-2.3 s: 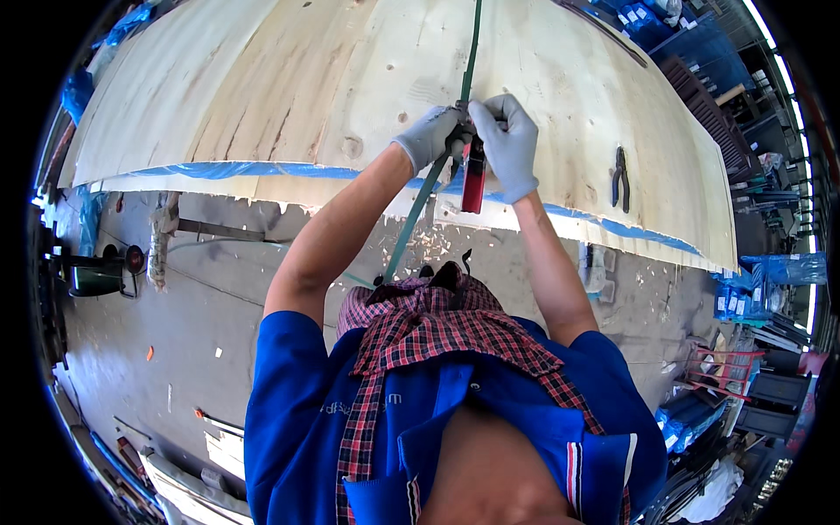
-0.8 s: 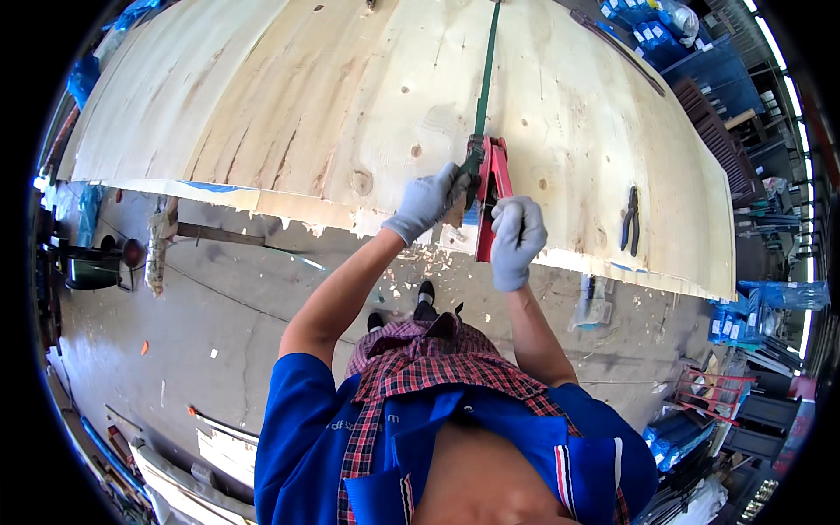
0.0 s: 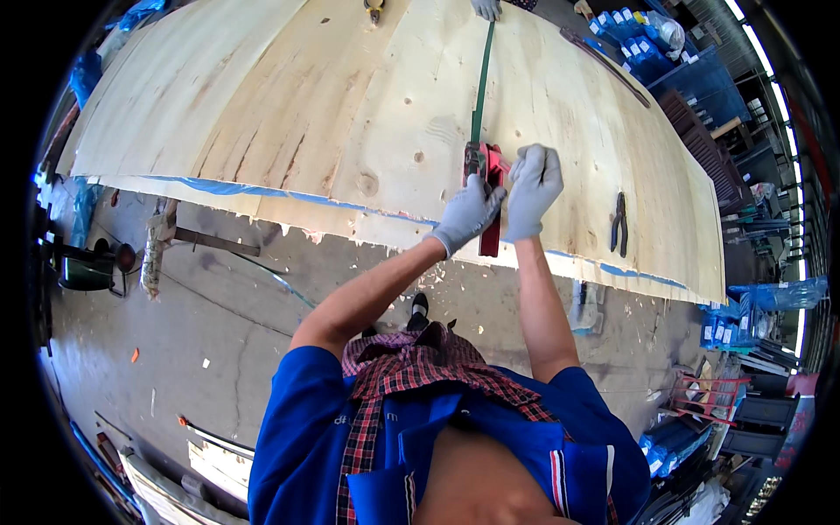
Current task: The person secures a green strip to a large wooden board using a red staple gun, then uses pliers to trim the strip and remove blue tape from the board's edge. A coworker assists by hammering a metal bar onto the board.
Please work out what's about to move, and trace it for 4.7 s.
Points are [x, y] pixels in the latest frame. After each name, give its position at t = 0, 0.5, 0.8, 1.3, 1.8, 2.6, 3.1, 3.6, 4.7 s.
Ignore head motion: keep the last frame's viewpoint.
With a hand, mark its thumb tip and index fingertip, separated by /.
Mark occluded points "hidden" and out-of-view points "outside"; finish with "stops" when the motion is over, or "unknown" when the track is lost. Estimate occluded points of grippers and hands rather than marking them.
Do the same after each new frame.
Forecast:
red strap tensioner: [484, 177] [482, 164] [498, 164] [481, 159] [483, 153] [498, 147] [488, 142] [485, 136] [493, 135]
green plastic strap: [476, 125] [475, 121] [485, 127] [479, 121] [483, 121] [493, 110] [485, 108] [483, 105] [489, 100]
left hand: [502, 192]/[480, 188] [499, 213]/[474, 165] [520, 207]/[489, 160] [503, 200]/[482, 160] [504, 199]/[488, 157] [509, 206]/[496, 163] [502, 202]/[490, 159] [498, 198]/[489, 156] [502, 195]/[476, 160]
right hand: [535, 146]/[521, 156] [524, 177]/[511, 187] [547, 54]/[539, 65] [551, 83]/[540, 95] [534, 165]/[523, 170] [550, 44]/[541, 51] [556, 63]/[545, 68] [536, 126]/[524, 133] [522, 144]/[513, 149]

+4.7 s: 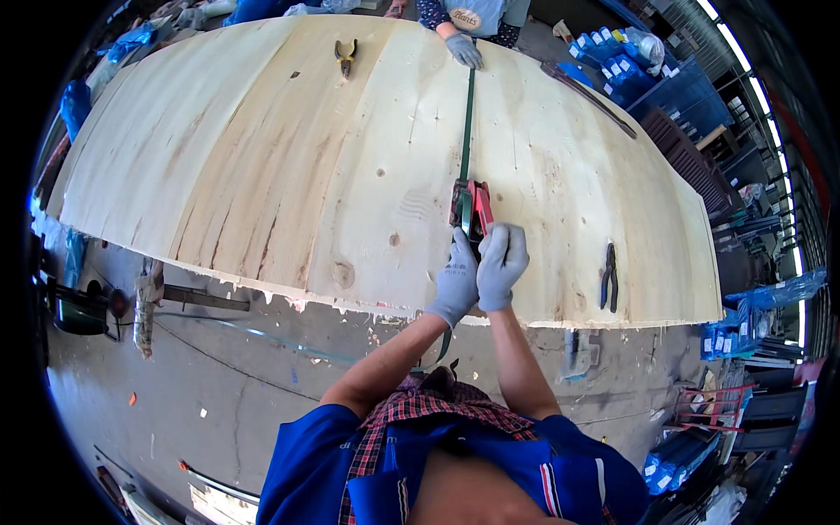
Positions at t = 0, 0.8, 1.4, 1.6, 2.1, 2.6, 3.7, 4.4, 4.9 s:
left hand: [483, 268]/[454, 232] [484, 264]/[454, 225] [482, 250]/[453, 211] [486, 256]/[456, 213] [480, 263]/[454, 219] [486, 258]/[463, 231] [489, 257]/[465, 239] [485, 251]/[461, 228] [486, 259]/[464, 239]
right hand: [500, 226]/[490, 231] [517, 169]/[507, 176] [492, 196]/[493, 205] [492, 163]/[495, 168] [515, 86]/[514, 96] [513, 139]/[510, 156] [512, 133]/[510, 148] [516, 130]/[509, 145] [507, 119]/[504, 132]

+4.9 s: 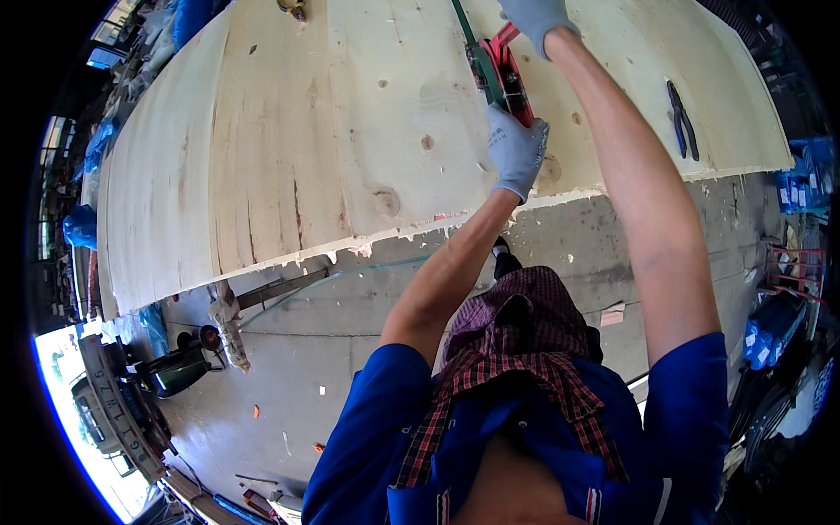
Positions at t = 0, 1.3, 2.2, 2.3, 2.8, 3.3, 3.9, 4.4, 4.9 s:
red strap tensioner: [500, 75] [471, 77] [448, 73] [454, 69] [435, 78] [427, 79] [418, 77] [422, 79] [466, 77]
green plastic strap: [467, 29] outside [472, 19] stops
left hand: [542, 123]/[508, 108] [514, 109]/[490, 97] [490, 121]/[458, 102] [495, 117]/[466, 98] [469, 128]/[441, 107] [457, 133]/[429, 115] [454, 127]/[429, 111] [449, 133]/[428, 119] [502, 121]/[476, 114]
right hand: outside outside [754, 157]/[748, 169] [757, 163]/[749, 167] [751, 158]/[748, 162] [759, 127]/[763, 134] [748, 135]/[755, 143] [737, 117]/[744, 113] [729, 110]/[730, 100]

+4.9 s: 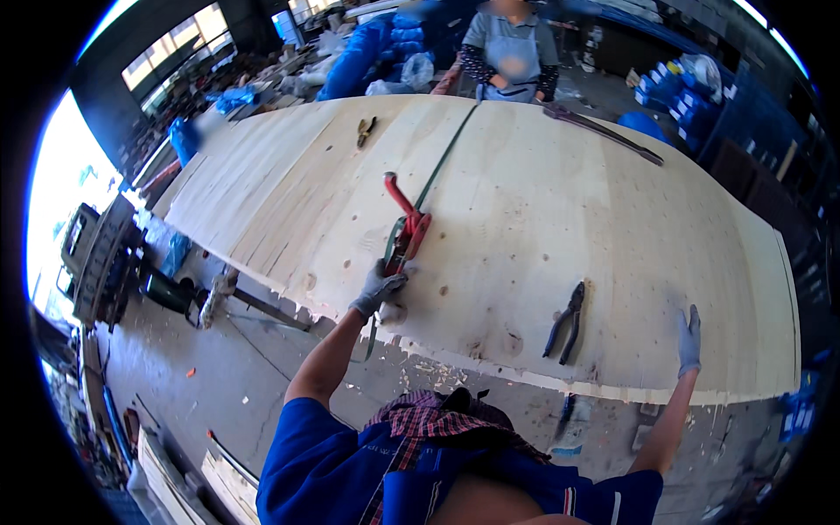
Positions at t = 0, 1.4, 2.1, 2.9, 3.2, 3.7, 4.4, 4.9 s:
red strap tensioner: [408, 239] [444, 247] [425, 243] [420, 242] [420, 240] [423, 237] [406, 244] [405, 245]
left hand: [402, 276]/[394, 266] [261, 264]/[265, 268] [397, 261]/[397, 252] [413, 267]/[417, 277] [420, 273]/[420, 285] [423, 271]/[424, 282] [398, 279]/[396, 271] [335, 382]/[350, 381]
right hand: [678, 314]/[690, 303] [458, 252]/[481, 238] [414, 187]/[441, 173] [413, 153]/[406, 159] [416, 155]/[410, 163] [415, 151]/[411, 160] [401, 225]/[412, 224] [393, 388]/[405, 388]

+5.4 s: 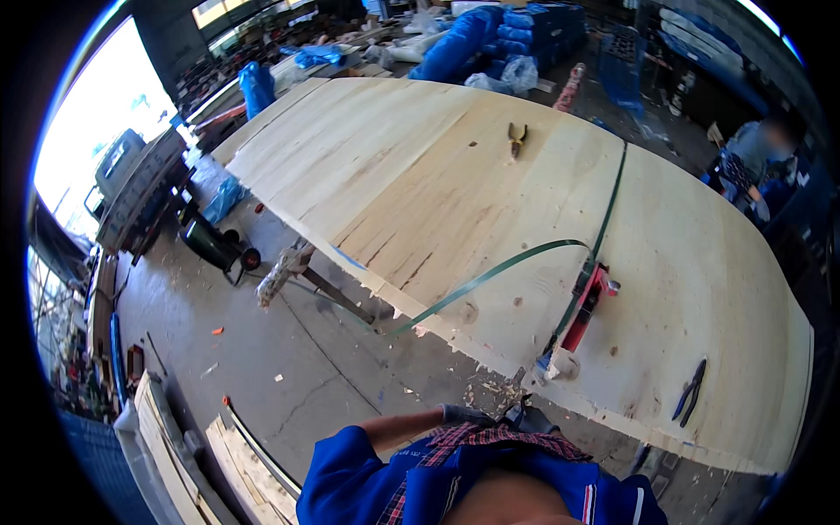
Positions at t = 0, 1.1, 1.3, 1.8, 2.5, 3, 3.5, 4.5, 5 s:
left hand: [489, 431]/[493, 431] [457, 404]/[453, 390] [487, 418]/[485, 409] [514, 412]/[529, 402] [479, 428]/[487, 430] [482, 407]/[491, 407] [479, 407]/[482, 405] [579, 211]/[580, 211] [591, 252]/[587, 261]
right hand: [509, 418]/[511, 418] [476, 394]/[477, 394] [501, 396]/[497, 398] [486, 436]/[488, 433] [483, 437]/[484, 428] [483, 414]/[480, 408] [492, 426]/[495, 421] [620, 258]/[622, 253] [601, 247]/[602, 244]

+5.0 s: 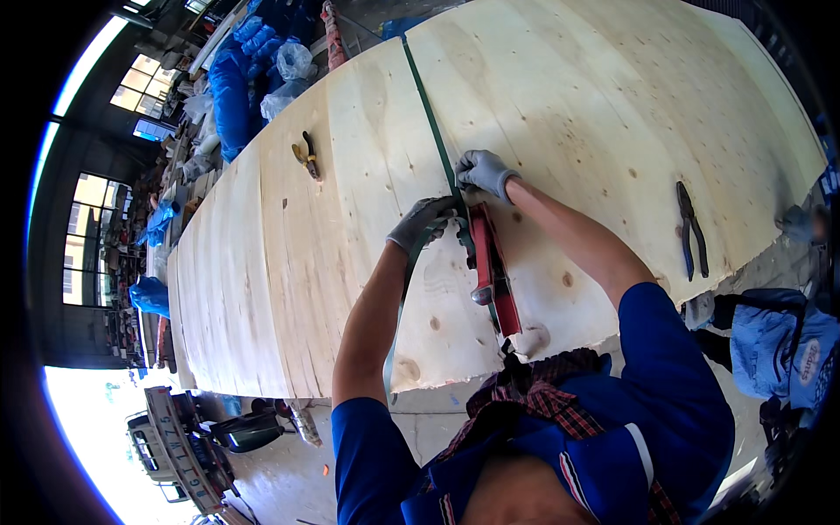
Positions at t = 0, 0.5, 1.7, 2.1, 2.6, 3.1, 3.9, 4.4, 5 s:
black-handled pliers: [690, 228] [690, 228] [690, 228] [690, 228] [691, 222] [677, 210] [558, 293] [393, 308] [372, 325]
left hand: [453, 200]/[458, 211] [458, 203]/[465, 209] [446, 209]/[449, 203] [410, 241]/[410, 241] [392, 265]/[394, 259] [394, 263]/[396, 259] [404, 271]/[406, 267] [344, 306]/[336, 293] [364, 333]/[351, 314]
right hand: [460, 176]/[458, 174] [462, 180]/[462, 178] [471, 192]/[485, 177] [604, 236]/[624, 225] [671, 236]/[694, 228] [672, 228]/[684, 220] [543, 352]/[555, 298] [394, 334]/[392, 300] [398, 381]/[400, 371]

